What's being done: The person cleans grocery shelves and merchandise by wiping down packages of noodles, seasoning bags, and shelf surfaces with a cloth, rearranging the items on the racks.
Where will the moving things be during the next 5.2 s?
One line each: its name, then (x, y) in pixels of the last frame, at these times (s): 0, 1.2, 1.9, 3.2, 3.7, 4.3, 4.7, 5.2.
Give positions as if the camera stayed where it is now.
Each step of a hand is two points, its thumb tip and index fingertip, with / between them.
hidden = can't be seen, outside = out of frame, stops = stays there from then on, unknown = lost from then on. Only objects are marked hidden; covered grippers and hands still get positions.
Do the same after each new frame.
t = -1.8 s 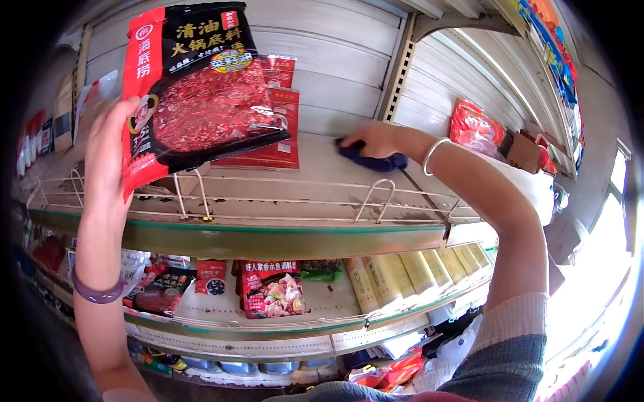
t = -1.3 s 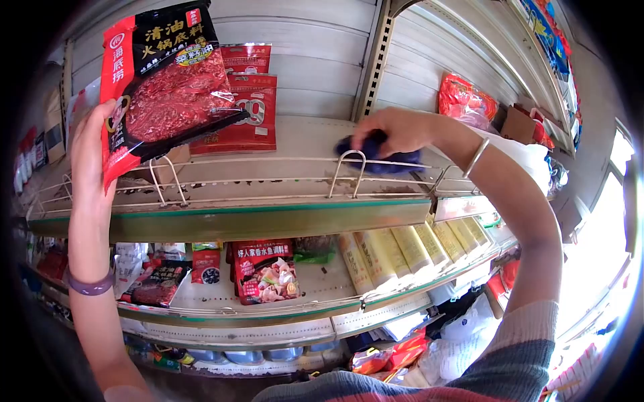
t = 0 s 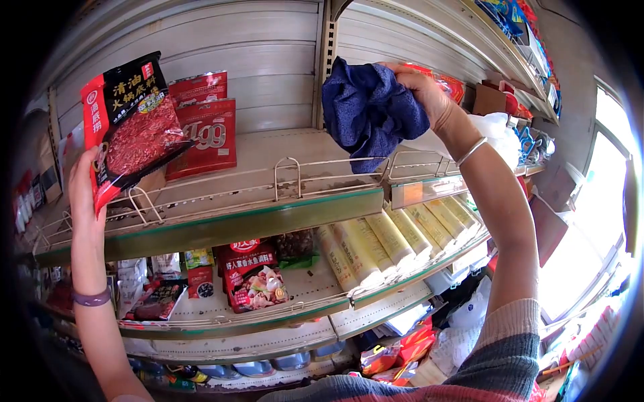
black and red hot pot base packet: (133, 126) (128, 126) (139, 127) (212, 67) (286, 78) (282, 96) (282, 87) (282, 87)
dark blue cloth: (372, 111) (381, 154) (356, 136) (378, 157) (378, 157) (378, 157) (378, 157) hidden
left hand: (91, 147)/(99, 141) (87, 147)/(94, 142) (93, 148)/(99, 142) (166, 74)/(172, 72) (266, 86)/(265, 86) (267, 110)/(256, 112) (283, 25)/(281, 20) (440, 278)/(429, 260)
right hand: (391, 86)/(361, 72) (395, 150)/(377, 147) (339, 136)/(331, 123) (345, 92)/(348, 94) (306, 107)/(320, 113) (311, 95)/(310, 86) (373, 309)/(375, 303) (408, 383)/(406, 384)

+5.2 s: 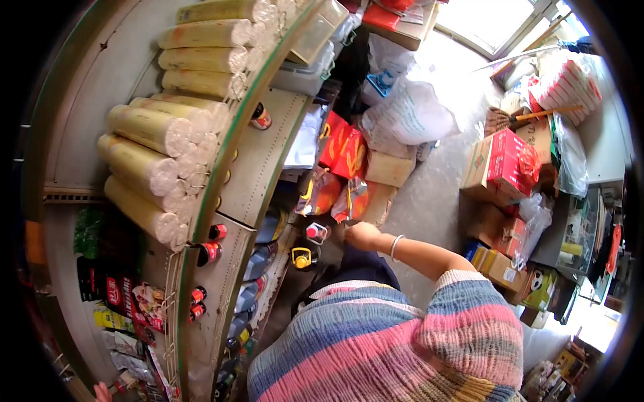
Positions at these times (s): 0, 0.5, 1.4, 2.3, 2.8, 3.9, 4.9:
blue plastic frame holder: (380, 83) (380, 83) (386, 61) (403, 36) outside hidden hidden
left hand: outside/(95, 399) (165, 393)/(148, 387) (324, 112)/(318, 112) (358, 100)/(356, 88) (396, 22)/(380, 20) unknown
right hand: (349, 239)/(350, 239) (418, 267)/(419, 272) (382, 85)/(381, 90) (410, 89)/(412, 87) (463, 62)/(463, 44) unknown

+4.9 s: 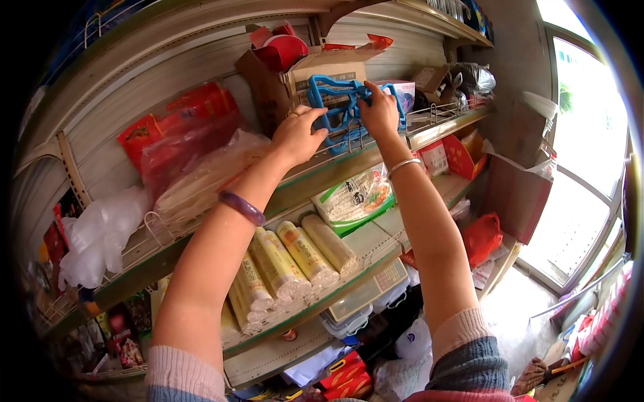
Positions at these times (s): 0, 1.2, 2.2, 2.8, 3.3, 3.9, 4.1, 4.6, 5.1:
dark blue cloth: (87, 294) (87, 294) (87, 294) (87, 294) (87, 294) (87, 294) (87, 294) (83, 286) (41, 271)
black and red hot pot base packet: hidden (93, 364) (93, 364) (93, 364) (93, 364) (83, 361) (97, 366) (110, 376) (115, 376)
blue plastic frame holder: (347, 106) (323, 124) stops
left hand: (324, 130)/(324, 107) outside outside (112, 390)/(107, 384) (82, 354)/(82, 352) (76, 358)/(79, 358) (88, 373)/(91, 374) (101, 376)/(105, 385) (105, 383)/(113, 383)
right hand: (360, 99)/(367, 83) outside/(315, 401) outside (79, 333)/(76, 326) (97, 367)/(97, 362) (92, 371)/(86, 356) (76, 358)/(73, 351) (72, 277)/(76, 263) (43, 266)/(38, 243)

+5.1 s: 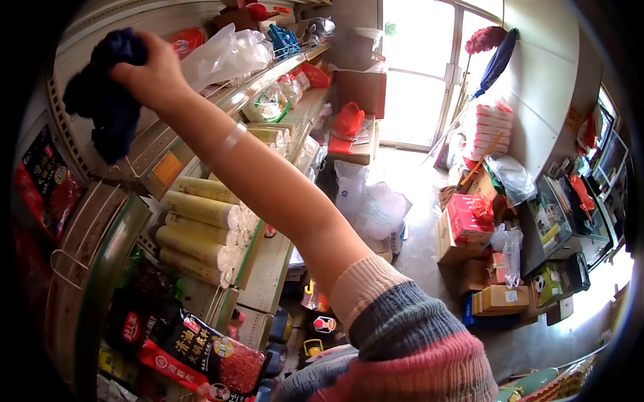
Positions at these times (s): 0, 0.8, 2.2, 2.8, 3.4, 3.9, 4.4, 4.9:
dark blue cloth: (106, 92) (264, 289) (323, 288) (262, 241) (302, 274) (258, 311) (280, 270) (271, 252)
black and red hot pot base packet: (201, 357) (263, 334) (264, 299) (263, 292) (213, 292) (194, 292) (209, 294) (247, 310)
left hand: (203, 393)/(207, 383) (240, 342)/(243, 332) (257, 299)/(267, 282) (235, 292)/(259, 272) (176, 309)/(190, 286) (164, 315)/(174, 290) (182, 313)/(195, 297) (222, 321)/(222, 306)
right hand: (115, 85)/(130, 49) (264, 308)/(238, 285) (319, 275)/(318, 265) (267, 289)/(258, 251) (303, 268)/(294, 257) (268, 351)/(251, 339) (286, 273)/(272, 260) (270, 257)/(258, 249)

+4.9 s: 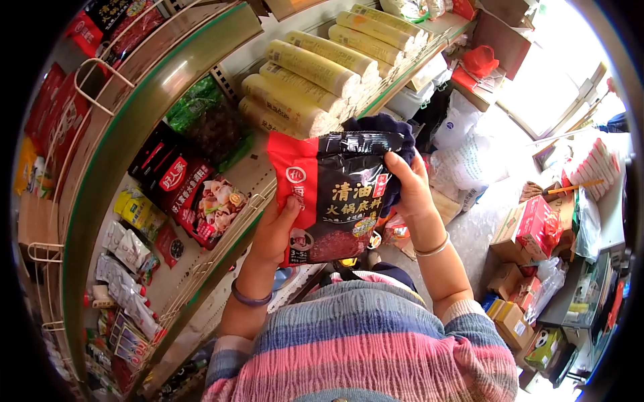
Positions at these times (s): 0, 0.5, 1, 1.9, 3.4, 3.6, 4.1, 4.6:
dark blue cloth: (390, 141) (366, 170) (253, 180) (312, 193) (381, 205) (366, 202) (310, 226) (265, 170)
black and red hot pot base packet: (334, 196) (313, 199) (282, 262) (235, 227) (315, 199) (279, 207) (230, 186) (233, 217)
left hand: (294, 198)/(300, 180) (255, 163)/(268, 161) (264, 164)/(271, 150) (191, 169)/(195, 177) (249, 129)/(258, 139) (226, 134)/(236, 150) (161, 153)/(175, 154) (147, 178)/(165, 160)
right hand: (396, 146)/(381, 129) (372, 199)/(363, 176) (271, 248)/(252, 225) (306, 193)/(295, 175) (361, 186)/(351, 183) (363, 175)/(355, 166) (312, 273)/(282, 259) (264, 214)/(240, 169)

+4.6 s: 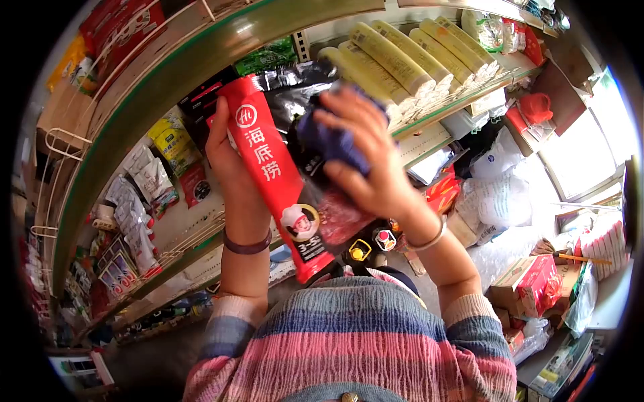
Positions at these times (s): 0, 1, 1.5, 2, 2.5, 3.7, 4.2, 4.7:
dark blue cloth: (337, 136) (200, 191) (213, 211) stops
black and red hot pot base packet: (297, 169) (171, 272) (171, 279) (51, 220) hidden outside hidden hidden
red 99 seasoning packet: (129, 22) (129, 22) (129, 22) (129, 22) (129, 22) (129, 22) (122, 41) (121, 3)
left hand: (217, 100)/(244, 90) (129, 287)/(134, 261) (139, 307)/(141, 278) (116, 335)/(89, 304) unknown
right hand: (337, 174)/(335, 121) (171, 192)/(167, 162) (199, 266)/(189, 248) (80, 147)/(79, 122) unknown

